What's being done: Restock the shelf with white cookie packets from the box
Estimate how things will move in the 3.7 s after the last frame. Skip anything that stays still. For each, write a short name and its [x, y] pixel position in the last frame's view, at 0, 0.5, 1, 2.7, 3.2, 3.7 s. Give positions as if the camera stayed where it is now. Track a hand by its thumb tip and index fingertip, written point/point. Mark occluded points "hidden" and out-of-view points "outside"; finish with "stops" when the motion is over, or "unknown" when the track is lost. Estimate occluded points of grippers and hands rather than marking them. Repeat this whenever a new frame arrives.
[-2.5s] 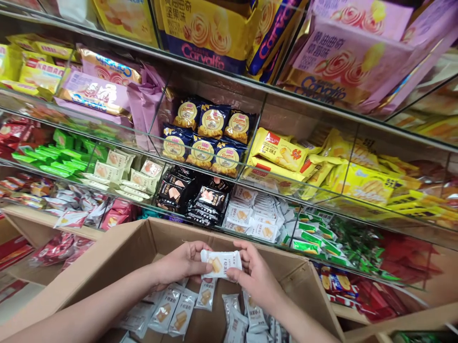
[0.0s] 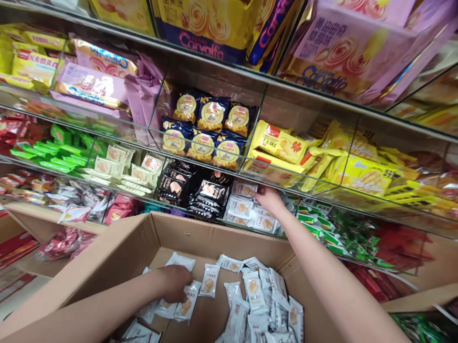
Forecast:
white cookie packet: [181, 262] [185, 268] [204, 262] [243, 191] stops
left hand: [184, 304]/[192, 292] [184, 272]/[188, 262] [198, 277]/[202, 263] [222, 258]/[218, 257] [192, 318]/[194, 285] [189, 303]/[191, 284]
right hand: [252, 194]/[254, 198] [248, 217]/[246, 219] [220, 278]/[219, 257] [250, 193]/[253, 188] [224, 276]/[225, 279] [223, 302]/[221, 292]

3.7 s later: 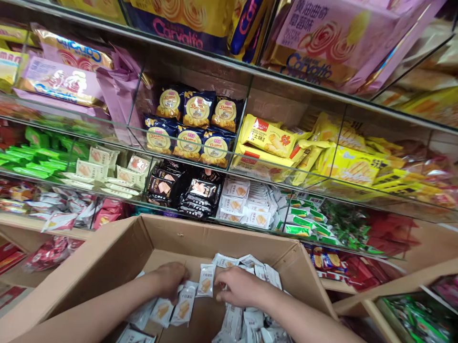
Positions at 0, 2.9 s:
white cookie packet: [163, 310] [256, 210]
left hand: [184, 303]/[186, 284] [175, 283]/[174, 275]
right hand: [218, 300]/[216, 290] [245, 236]/[238, 236]

